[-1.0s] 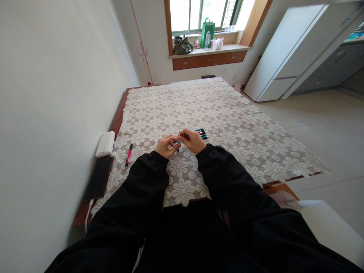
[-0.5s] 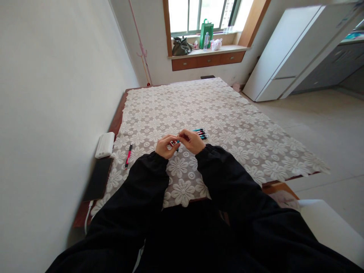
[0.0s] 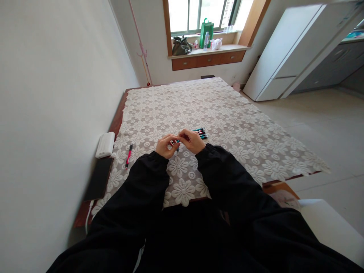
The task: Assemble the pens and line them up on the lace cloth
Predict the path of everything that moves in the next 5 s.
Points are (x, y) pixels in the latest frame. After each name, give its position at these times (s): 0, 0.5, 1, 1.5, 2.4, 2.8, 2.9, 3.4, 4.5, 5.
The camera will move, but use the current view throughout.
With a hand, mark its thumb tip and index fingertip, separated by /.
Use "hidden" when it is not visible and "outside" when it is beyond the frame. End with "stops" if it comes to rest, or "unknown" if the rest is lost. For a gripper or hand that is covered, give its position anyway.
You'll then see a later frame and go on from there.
teal pen: (177, 145) (178, 145) (177, 145) (178, 145) (178, 146) (176, 143) (176, 141) (170, 137) stops
left hand: (179, 145)/(180, 142) (180, 145)/(180, 142) (180, 145)/(180, 142) (180, 145)/(180, 143) (179, 143)/(179, 141) (179, 141)/(177, 139) (177, 140)/(176, 138) (171, 137)/(171, 134) (172, 138)/(173, 134) (174, 139)/(176, 135)
right hand: (176, 138)/(180, 140) (177, 138)/(180, 140) (176, 139)/(180, 140) (176, 139)/(180, 141) (177, 139)/(180, 140) (177, 139)/(178, 139) (177, 138)/(177, 136) (177, 146)/(173, 146) (179, 140)/(176, 140) (187, 127)/(187, 126)

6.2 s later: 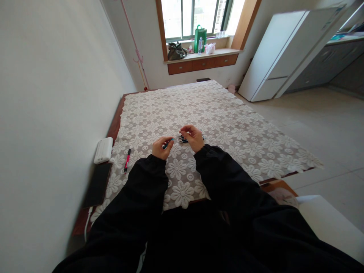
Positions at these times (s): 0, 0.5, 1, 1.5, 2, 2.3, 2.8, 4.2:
black pen grip section: hidden hidden hidden (180, 136) (186, 128) (186, 128) (180, 134) (177, 139)
right hand: (181, 132)/(181, 131) (176, 137)/(177, 136) (174, 151)/(166, 147) (179, 139)/(175, 133) (187, 128)/(192, 122) (186, 128)/(191, 123) (179, 134)/(182, 129) (177, 136)/(183, 141)

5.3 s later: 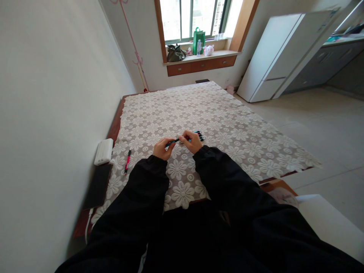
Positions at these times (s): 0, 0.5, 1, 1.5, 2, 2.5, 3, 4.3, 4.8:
teal pen: (173, 142) (174, 142) (175, 146) (175, 142) (177, 140) (177, 141) (178, 144) (181, 145) (181, 142)
left hand: (174, 143)/(175, 141) (173, 142)/(175, 142) (174, 144)/(173, 153) (174, 143)/(174, 146) (172, 142)/(175, 141) (173, 143)/(175, 150) (175, 145)/(173, 155) (179, 148)/(177, 150) (179, 147)/(177, 144)
right hand: (178, 137)/(183, 141) (179, 137)/(187, 144) (178, 141)/(185, 146) (178, 138)/(186, 146) (182, 134)/(189, 142) (181, 136)/(180, 139) (180, 136)/(174, 144) (185, 133)/(171, 144) (191, 128)/(174, 140)

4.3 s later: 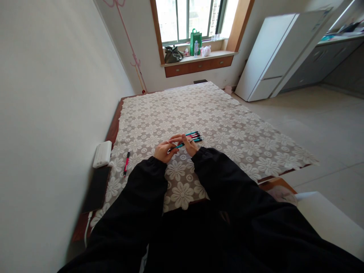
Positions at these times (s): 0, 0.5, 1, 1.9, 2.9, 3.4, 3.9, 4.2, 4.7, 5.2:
teal pen: (179, 146) (182, 143) (188, 141) (194, 134) (183, 142) (191, 143) stops
pink and black pen: (126, 162) (126, 162) (126, 162) (126, 162) (126, 162) (126, 162) (133, 154) (137, 149) (143, 141) (166, 144)
left hand: (178, 149)/(176, 151) (177, 148)/(176, 145) (178, 150)/(180, 145) (174, 147)/(171, 146) (174, 146)/(172, 145) (163, 143)/(162, 143) unknown
right hand: (183, 134)/(170, 145) (189, 129)/(173, 141) (198, 123)/(187, 140) (173, 140)/(179, 147) (178, 145)/(177, 144) (190, 145)/(189, 142) (191, 144)/(189, 141) (187, 139)/(186, 139) (183, 142)/(182, 143) (179, 151)/(178, 147)

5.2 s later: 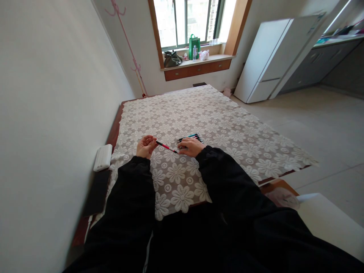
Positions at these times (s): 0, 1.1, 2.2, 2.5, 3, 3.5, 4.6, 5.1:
pink and black pen: (166, 146) (166, 147) (173, 143) (174, 145) (173, 145) (173, 146) (183, 152) (182, 150)
left hand: (157, 140)/(151, 138) (156, 140)/(153, 140) (169, 149)/(166, 146) (169, 149)/(167, 147) (166, 147)/(166, 147) (165, 148)/(166, 148) (173, 152)/(167, 162) (175, 154)/(175, 152)
right hand: (178, 153)/(178, 149) (176, 154)/(171, 150) (182, 135)/(185, 146) (180, 138)/(186, 147) (178, 139)/(185, 147) (178, 142)/(184, 149) (171, 152)/(182, 158) (173, 147)/(182, 154)

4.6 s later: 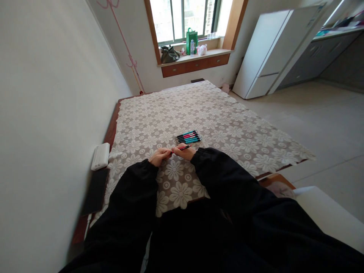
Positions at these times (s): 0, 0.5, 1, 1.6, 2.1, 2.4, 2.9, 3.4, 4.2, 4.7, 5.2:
pink and black pen: (181, 149) (181, 147) (182, 152) (180, 147) (179, 147) (180, 145) (179, 146) (176, 144) (181, 136) (182, 138) (176, 146)
left hand: (172, 150)/(166, 160) (174, 151)/(173, 150) (172, 151)/(168, 161) (171, 149)/(173, 153) (173, 151)/(172, 153) (172, 151)/(173, 149) (169, 147)/(169, 157) (168, 146)/(170, 152) (166, 145)/(168, 144) (157, 144)/(160, 142) (156, 146)/(160, 145)
right hand: (169, 150)/(181, 155) (171, 145)/(181, 152) (168, 151)/(182, 155) (171, 144)/(180, 153) (169, 147)/(177, 154) (170, 146)/(176, 153) (168, 149)/(174, 151) (170, 149)/(172, 147) (176, 140)/(177, 138) (177, 142)/(177, 140) (175, 152)/(173, 152)

